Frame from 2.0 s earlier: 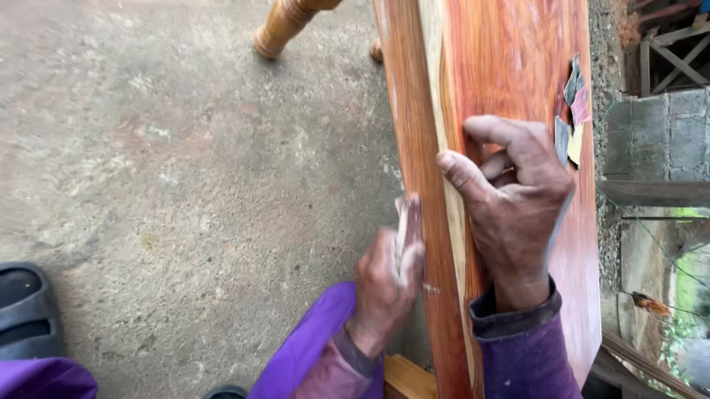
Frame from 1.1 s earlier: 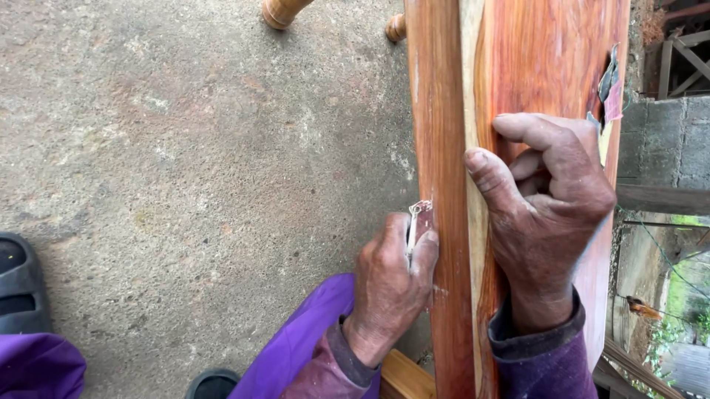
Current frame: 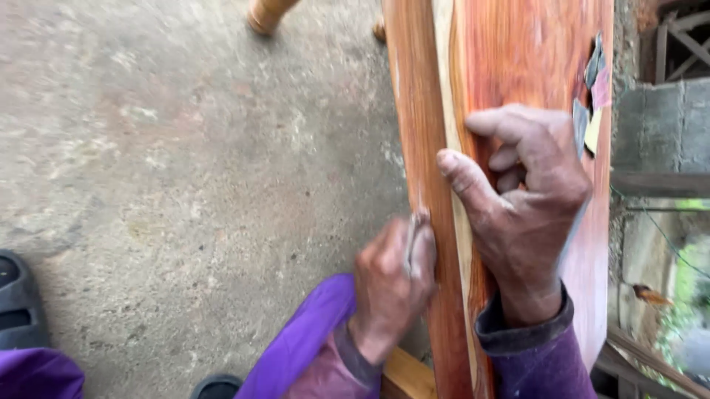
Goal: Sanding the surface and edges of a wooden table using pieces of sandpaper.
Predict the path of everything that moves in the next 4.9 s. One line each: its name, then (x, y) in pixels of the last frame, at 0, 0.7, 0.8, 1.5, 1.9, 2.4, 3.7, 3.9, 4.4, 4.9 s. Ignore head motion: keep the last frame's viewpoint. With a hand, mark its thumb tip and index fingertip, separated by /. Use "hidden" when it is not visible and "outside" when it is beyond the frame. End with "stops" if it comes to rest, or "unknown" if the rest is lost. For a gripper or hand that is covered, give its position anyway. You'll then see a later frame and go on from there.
folded reddish sandpaper: (417, 231) (414, 232) (413, 224) (413, 246) (407, 214) (413, 217) (413, 215) (413, 227) stops
left hand: (424, 226)/(424, 219) (422, 228)/(421, 222) (422, 222)/(418, 224) (418, 237)/(415, 227) (411, 218)/(412, 220) (416, 216)/(415, 211) (417, 215)/(417, 214) (419, 226)/(417, 223) stops
right hand: (441, 154)/(479, 123) (470, 139)/(477, 126) (468, 142)/(477, 126) (465, 146)/(474, 134) (467, 148)/(478, 138) (465, 142)/(474, 130) (465, 141)/(477, 131) (464, 138)/(478, 131) (463, 144)/(475, 134) (464, 148)/(479, 137)

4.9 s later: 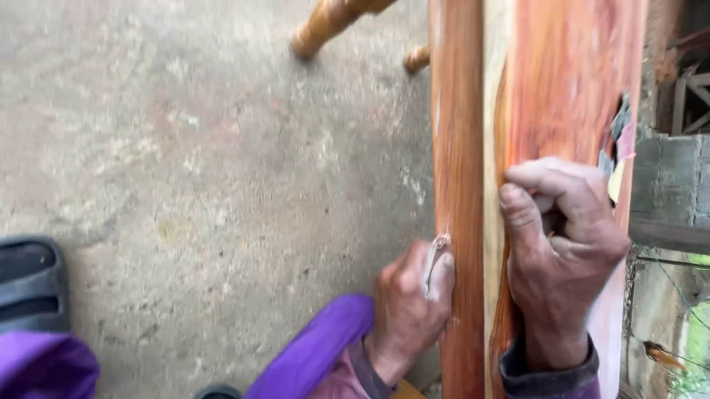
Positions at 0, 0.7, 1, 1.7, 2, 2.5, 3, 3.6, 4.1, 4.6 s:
folded reddish sandpaper: (438, 255) (435, 202) (409, 234) (419, 221) (432, 239) (438, 247) (434, 245) (434, 233) (440, 242) (438, 243)
left hand: (444, 254)/(443, 249) (436, 200)/(435, 200) (426, 231)/(408, 231) (445, 222)/(421, 226) (436, 236)/(433, 240) (443, 243)/(440, 246) (440, 244)/(438, 237) (440, 229)/(437, 232) (445, 239)/(445, 233) (444, 241)/(439, 239)

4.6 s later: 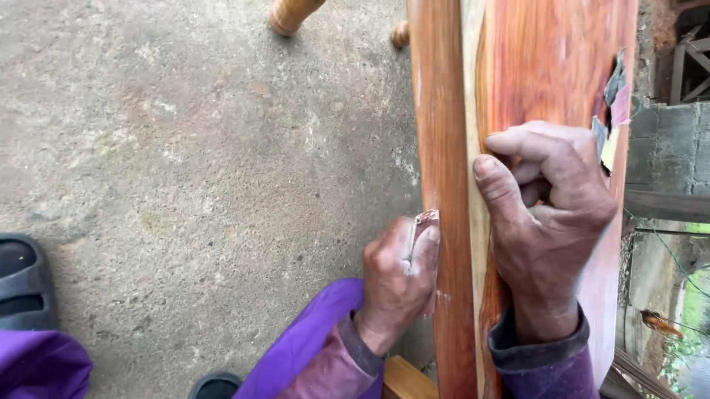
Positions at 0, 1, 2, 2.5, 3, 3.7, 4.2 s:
folded reddish sandpaper: (426, 228) (424, 204) (423, 247) (428, 301) (431, 300) (423, 282) (422, 268)
left hand: (431, 226)/(427, 225) (425, 201)/(431, 197) (429, 243)/(428, 240) (435, 301)/(425, 301) (436, 300)/(433, 296) (428, 285)/(427, 278) (425, 273)/(417, 276)
right hand: (480, 153)/(498, 144) (477, 152)/(494, 148) (479, 149)/(496, 143) (480, 159)/(495, 153) (478, 154)/(492, 153) (456, 181)/(491, 146) (466, 174)/(486, 151)

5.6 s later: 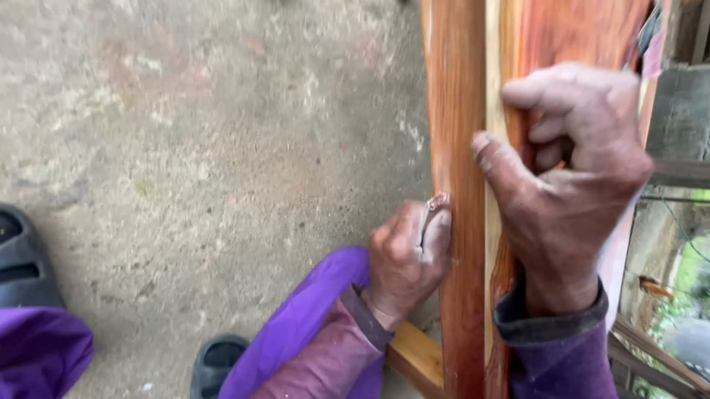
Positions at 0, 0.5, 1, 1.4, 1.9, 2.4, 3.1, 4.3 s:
folded reddish sandpaper: (435, 209) (435, 232) (442, 254) (432, 207) (430, 235) (449, 260) (427, 216) (439, 251)
left hand: (445, 216)/(440, 214) (441, 235)/(438, 230) (448, 254)/(448, 248) (440, 210)/(437, 210) (434, 238)/(434, 226) (452, 259)/(451, 252) (435, 227)/(436, 218) (448, 252)/(444, 249)
right hand: (483, 127)/(517, 106) (482, 135)/(508, 119) (482, 135)/(510, 114) (486, 128)/(513, 108) (507, 124)/(509, 113) (505, 115)/(510, 111) (499, 114)/(510, 100) (489, 115)/(514, 115)

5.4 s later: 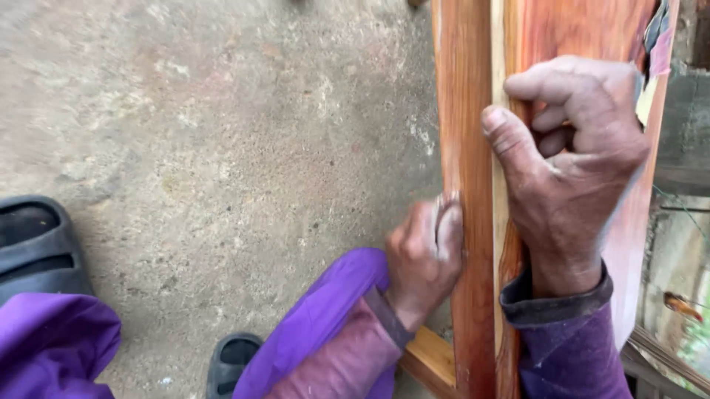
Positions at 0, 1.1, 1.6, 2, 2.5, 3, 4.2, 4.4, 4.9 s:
folded reddish sandpaper: (446, 207) (436, 186) (433, 179) (442, 202) (445, 203) (444, 193) (442, 191) (447, 188) (434, 166)
left hand: (455, 209)/(449, 204) (441, 191)/(439, 181) (442, 182)/(437, 182) (450, 200)/(447, 194) (454, 206)/(449, 197) (453, 196)/(447, 187) (451, 193)/(443, 191) (454, 193)/(448, 191) (442, 170)/(436, 164)
right hand: (489, 108)/(519, 94) (488, 101)/(513, 100) (488, 101)/(515, 96) (499, 115)/(516, 103) (511, 102)/(520, 94) (508, 107)/(517, 99) (514, 98)/(526, 93) (511, 104)/(519, 97) (516, 97)/(525, 98)

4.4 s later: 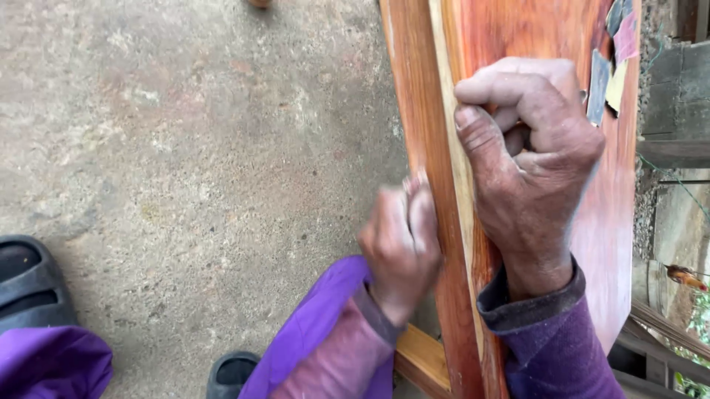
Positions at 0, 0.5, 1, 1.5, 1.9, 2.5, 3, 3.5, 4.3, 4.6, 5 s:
folded reddish sandpaper: (415, 187) (401, 166) (415, 202) (396, 164) (405, 194) (405, 190) (393, 166) (414, 204) (388, 222) (399, 201) (394, 183)
left hand: (422, 192)/(417, 190) (408, 169)/(403, 164) (424, 203)/(416, 195) (404, 168)/(396, 174) (414, 196)/(405, 187) (412, 191)/(405, 184) (404, 170)/(395, 169) (422, 208)/(414, 199) (396, 223)/(392, 218) (417, 203)/(394, 185) (412, 187)/(389, 169)

